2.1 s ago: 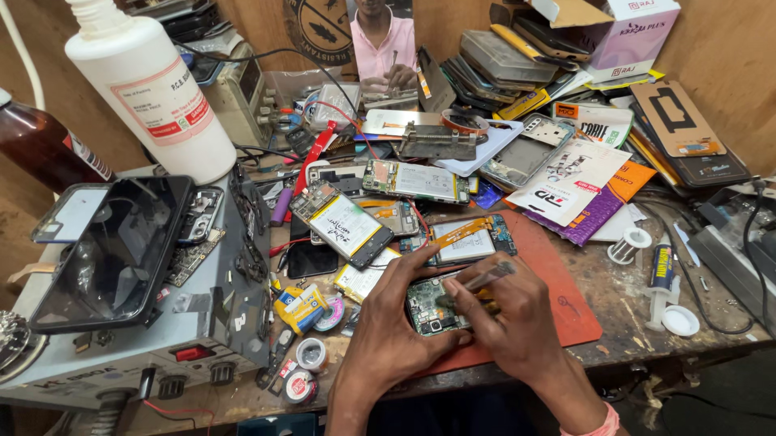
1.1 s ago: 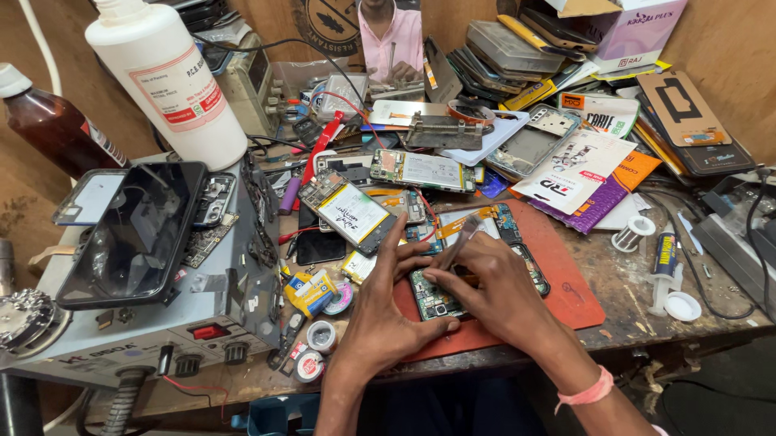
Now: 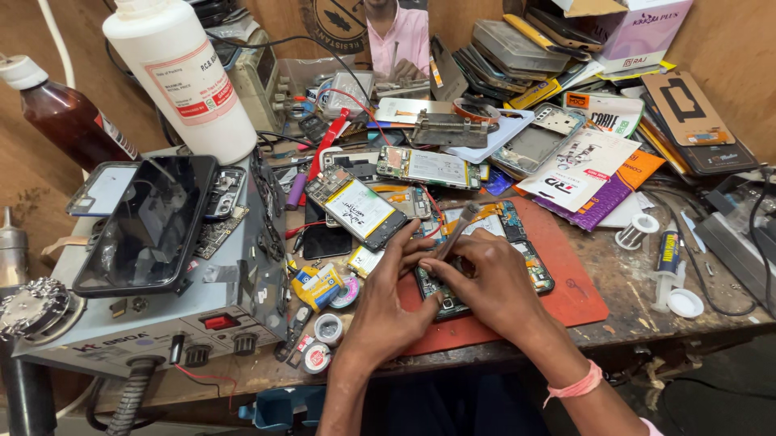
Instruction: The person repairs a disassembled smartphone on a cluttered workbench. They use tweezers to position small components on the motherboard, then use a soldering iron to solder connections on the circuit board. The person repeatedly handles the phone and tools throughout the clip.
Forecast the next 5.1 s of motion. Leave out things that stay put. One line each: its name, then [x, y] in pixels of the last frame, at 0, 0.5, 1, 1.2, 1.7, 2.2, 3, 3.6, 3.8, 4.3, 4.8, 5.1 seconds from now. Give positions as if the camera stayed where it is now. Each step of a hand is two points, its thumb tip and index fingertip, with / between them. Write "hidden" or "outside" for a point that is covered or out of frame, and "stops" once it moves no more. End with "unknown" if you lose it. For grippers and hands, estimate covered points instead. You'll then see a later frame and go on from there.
metal tweezers: [455, 234] [448, 226] [486, 236] [480, 239] [485, 246] [484, 253] [456, 228] [436, 227] [447, 235] [486, 235] [548, 237] [550, 235]
left hand: [445, 297]/[417, 216] [438, 295]/[419, 219] [438, 295]/[420, 221] [438, 295]/[420, 223] [440, 294]/[432, 230] [438, 295]/[435, 232] [435, 296]/[436, 233] [436, 297]/[434, 235] [438, 296]/[433, 233] [439, 296]/[430, 231] [441, 293]/[432, 232] [456, 297]/[440, 247]
right hand: [426, 266]/[436, 254] [423, 262]/[425, 248] [452, 267]/[457, 257] [449, 270]/[454, 259] [456, 280]/[463, 270] [458, 287]/[462, 275] [431, 264]/[441, 255] [419, 263]/[426, 252] [426, 267]/[432, 257] [458, 257]/[467, 249] [546, 246]/[568, 253] [552, 247]/[569, 231]

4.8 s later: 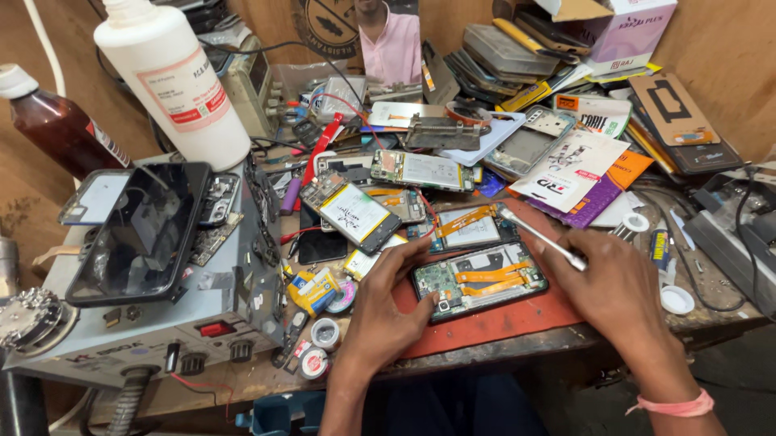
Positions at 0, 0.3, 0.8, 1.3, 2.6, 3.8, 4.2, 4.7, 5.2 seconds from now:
metal tweezers: [543, 240] [546, 237] [569, 225] stops
left hand: [439, 296]/[429, 237] [454, 300]/[437, 251] [448, 294]/[439, 251] [460, 319]/[445, 254] [438, 286]/[427, 246] [454, 290]/[432, 246] [456, 285]/[439, 249] [209, 201]/[136, 196] [216, 202]/[132, 208]
right hand: [541, 248]/[563, 255] [548, 249]/[564, 233] [519, 284]/[530, 236] [523, 308]/[522, 238] [509, 325]/[519, 240] [490, 323]/[501, 240] [487, 319]/[504, 247] [496, 310]/[505, 238] [496, 312]/[504, 240]

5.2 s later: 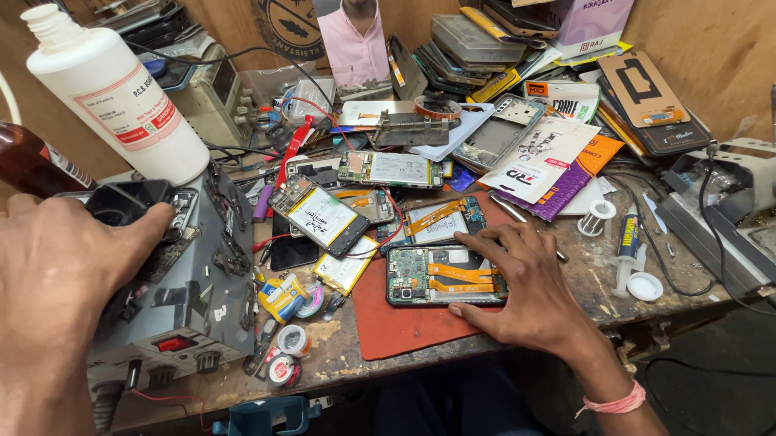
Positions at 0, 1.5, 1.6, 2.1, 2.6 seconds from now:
left hand: [166, 220]/[79, 232] [411, 285]/[385, 234] [419, 289]/[386, 236] [431, 309]/[394, 227] [438, 315]/[393, 232]
right hand: [457, 311]/[460, 238] [452, 308]/[470, 218] [448, 314]/[466, 221] [453, 311]/[476, 220] [453, 318]/[463, 231]

